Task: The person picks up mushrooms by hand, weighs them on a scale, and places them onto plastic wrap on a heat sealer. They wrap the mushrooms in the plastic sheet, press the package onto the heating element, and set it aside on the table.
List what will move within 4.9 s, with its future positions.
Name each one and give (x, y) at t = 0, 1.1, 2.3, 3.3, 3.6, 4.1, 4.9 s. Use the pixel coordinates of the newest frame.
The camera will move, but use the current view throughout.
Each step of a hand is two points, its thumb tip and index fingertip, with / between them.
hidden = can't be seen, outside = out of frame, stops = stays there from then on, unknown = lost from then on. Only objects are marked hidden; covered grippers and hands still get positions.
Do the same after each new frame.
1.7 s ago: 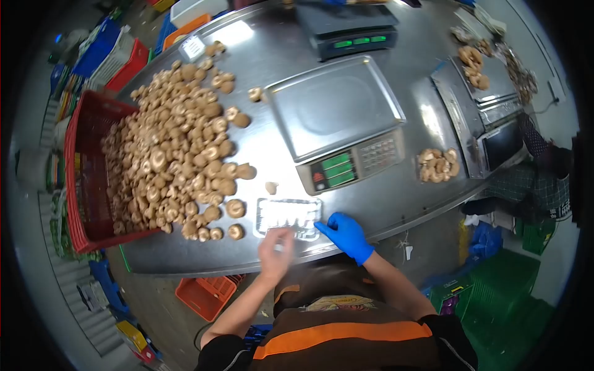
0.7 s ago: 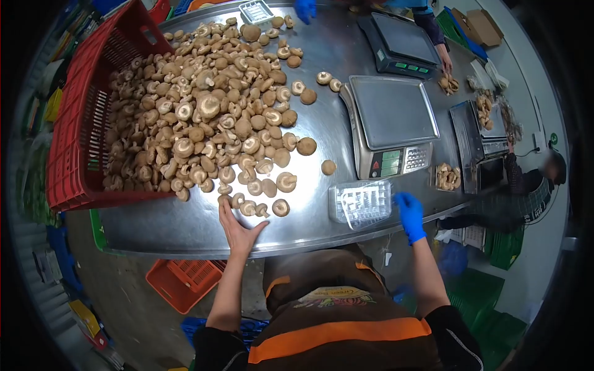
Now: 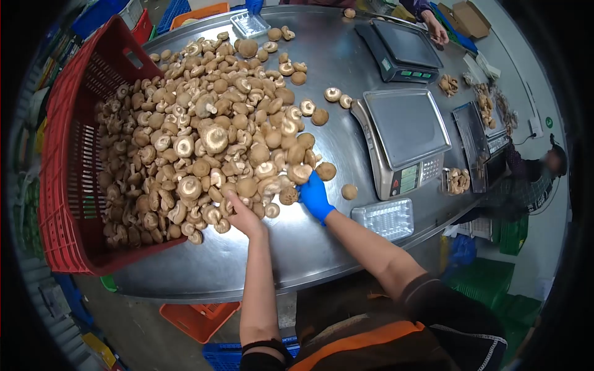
clear tray of mushrooms: (277, 185) (402, 138) (419, 129) stops
left hand: (230, 193)/(233, 191) (406, 129)/(395, 124) (420, 109)/(409, 103) (413, 191)/(399, 188) (411, 187)/(396, 184) (443, 137)/(422, 123) (429, 150)/(408, 112)
right hand: (299, 182)/(299, 174) (426, 137)/(418, 130) (441, 128)/(440, 116) (444, 187)/(440, 181) (446, 180)/(442, 175) (459, 139)/(454, 119) (438, 108)/(427, 100)

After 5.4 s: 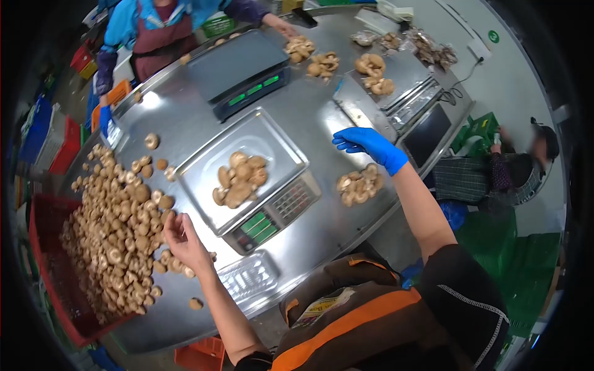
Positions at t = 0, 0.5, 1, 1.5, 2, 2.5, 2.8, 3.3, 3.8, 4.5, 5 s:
clear tray of large mushrooms: (374, 74) (374, 74) (379, 77) (402, 75) (401, 75) (401, 75) (401, 75) (401, 85) (386, 88) (409, 134) (415, 162)
sheet of clear plastic wrap: hidden hidden hidden hidden (420, 101) (435, 93) (399, 57) (405, 76) (397, 80) (427, 122) (440, 142)
left hand: (184, 218)/(174, 213) (394, 101)/(368, 86) (392, 95)/(366, 81) (403, 86)/(389, 66) (402, 112)/(398, 119) (421, 99)/(428, 106) (393, 41)/(384, 40) (418, 92)/(396, 68) (393, 84)/(389, 89) (417, 120)/(415, 126) (423, 133)/(421, 138)
right hand: (346, 131)/(336, 136) (394, 48)/(387, 48) (381, 57)/(369, 59) (413, 62)/(406, 65) (431, 88)/(434, 90) (444, 80)/(451, 85) (413, 32)/(405, 35) (407, 60)/(404, 66) (408, 62)/(406, 67) (441, 111)/(440, 116) (452, 137)/(450, 141)

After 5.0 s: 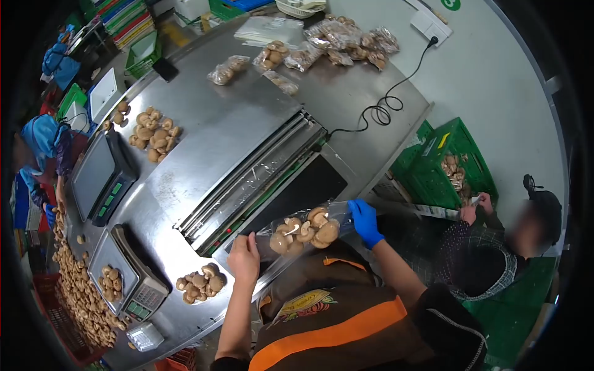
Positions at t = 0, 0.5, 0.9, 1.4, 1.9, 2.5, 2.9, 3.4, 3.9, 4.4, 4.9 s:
clear tray of large mushrooms: (304, 231) (317, 284) (326, 268) (359, 79) stops
clear tray of mushrooms: (162, 140) (162, 140) (162, 140) (162, 140) (166, 144) (169, 125) (209, 156) (208, 156) (208, 156) (206, 159) (216, 157)
sheet of clear plastic wrap: (304, 231) (336, 278) (341, 263) (350, 78) hidden hidden hidden hidden hidden hidden hidden
sheet of clear plastic wrap: hidden hidden hidden hidden hidden hidden hidden (237, 193) (171, 130) (203, 155) (216, 158)
left hand: (253, 235)/(249, 244) (285, 265)/(297, 257) (333, 251)/(343, 250) (147, 170)/(151, 164) (148, 163)/(154, 165) (140, 145)/(145, 145) (179, 180)/(179, 179) (203, 222)/(199, 234) (108, 175)/(122, 155) (207, 194)/(177, 166) (184, 185)/(193, 188)
right hand: (348, 205)/(348, 208) (318, 276)/(313, 261) (359, 244)/(348, 231) (321, 96)/(301, 97) (172, 119)/(177, 120) (185, 92)/(185, 99) (225, 122)/(227, 128) (267, 156)/(279, 154) (223, 51)/(208, 67) (210, 118)/(219, 126) (235, 118)/(238, 123)

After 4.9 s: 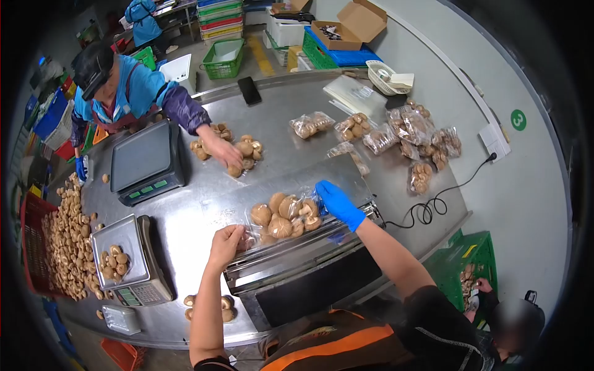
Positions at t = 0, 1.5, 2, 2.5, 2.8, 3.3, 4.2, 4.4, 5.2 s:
clear tray of mushrooms: (285, 216) (338, 297) (318, 345) (404, 224) (395, 199) stops
clear tray of mushrooms: (244, 155) (244, 155) (244, 155) (244, 155) (244, 155) (244, 156) (274, 206) (279, 215) (279, 216)
sheet of clear plastic wrap: (285, 216) (350, 303) (337, 354) (408, 224) hidden hidden hidden hidden hidden
left hand: (245, 228)/(251, 233) (334, 289)/(330, 287) (345, 337)/(350, 338) (259, 250)/(264, 241) (197, 182)/(198, 180) (238, 177)/(230, 177) (253, 230)/(239, 210) (251, 242)/(232, 221) (229, 278)/(227, 292)
right hand: (315, 187)/(314, 191) (348, 313)/(353, 294) (351, 318)/(340, 314) (426, 237)/(418, 228) (385, 154)/(373, 154) (247, 144)/(256, 131) (286, 201)/(294, 185) (297, 210)/(302, 197) (354, 226)/(358, 239)

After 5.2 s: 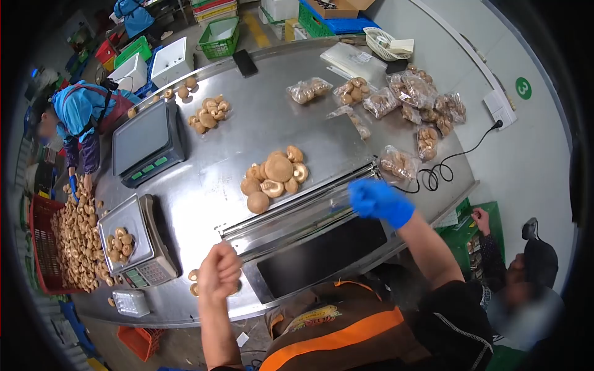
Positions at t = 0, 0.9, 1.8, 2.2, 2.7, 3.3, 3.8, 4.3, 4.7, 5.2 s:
clear tray of mushrooms: (274, 177) (277, 183) (303, 246) (316, 262) (329, 264) (302, 300) (399, 122) stops
clear tray of mushrooms: hidden (131, 137) (131, 137) (131, 137) (131, 137) (131, 137) (131, 137) (131, 137) (219, 176) (276, 180)
sheet of clear plastic wrap: (295, 223) (274, 175) (307, 248) (327, 267) (356, 274) (340, 310) hidden hidden hidden hidden
left hand: (223, 244)/(222, 258) (269, 216)/(241, 175) (265, 256)/(267, 270) (282, 266)/(278, 279) (334, 251)/(333, 256) (334, 320)/(334, 320) (242, 226)/(246, 218) (143, 195)/(146, 198) (180, 192)/(184, 188) (233, 171)/(232, 168)
right hand: (352, 185)/(357, 199) (297, 147)/(307, 161) (344, 222)/(343, 231) (368, 248)/(366, 258) (367, 290)/(360, 266) (386, 301)/(377, 282) (413, 178)/(394, 174) (226, 115)/(223, 123) (227, 138)/(225, 144) (309, 171)/(308, 174)

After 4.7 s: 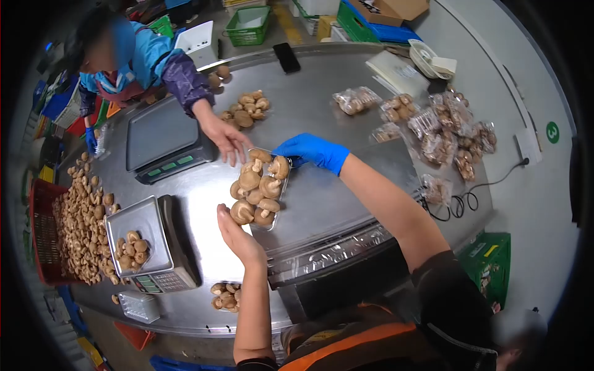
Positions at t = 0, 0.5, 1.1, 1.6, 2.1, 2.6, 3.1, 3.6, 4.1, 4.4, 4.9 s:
clear tray of mushrooms: (259, 188) (329, 205) (325, 209) (325, 209) (326, 212) (328, 212) (348, 271) (371, 300) (392, 347) (403, 352) (480, 178)
sheet of clear plastic wrap: hidden hidden (344, 260) (317, 185) (324, 207) (328, 213) (348, 271) (370, 299) (381, 344) (390, 349) hidden
left hand: (220, 214)/(222, 204) (291, 196)/(284, 187) (284, 273)/(283, 284) (251, 192)/(260, 176) (317, 245)/(289, 200) (287, 229)/(292, 235) (308, 281)/(306, 296) (326, 293)/(318, 302) (376, 319)/(373, 314) (374, 336)/(368, 338) (265, 204)/(271, 199)
right hand: (279, 150)/(274, 155) (367, 199)/(363, 201) (396, 232)/(397, 240) (364, 138)/(346, 146) (356, 188)/(354, 189) (376, 186)/(370, 191) (387, 250)/(382, 256) (410, 283)/(405, 288) (373, 340)/(364, 335) (415, 349)/(408, 331) (458, 198)/(442, 199)

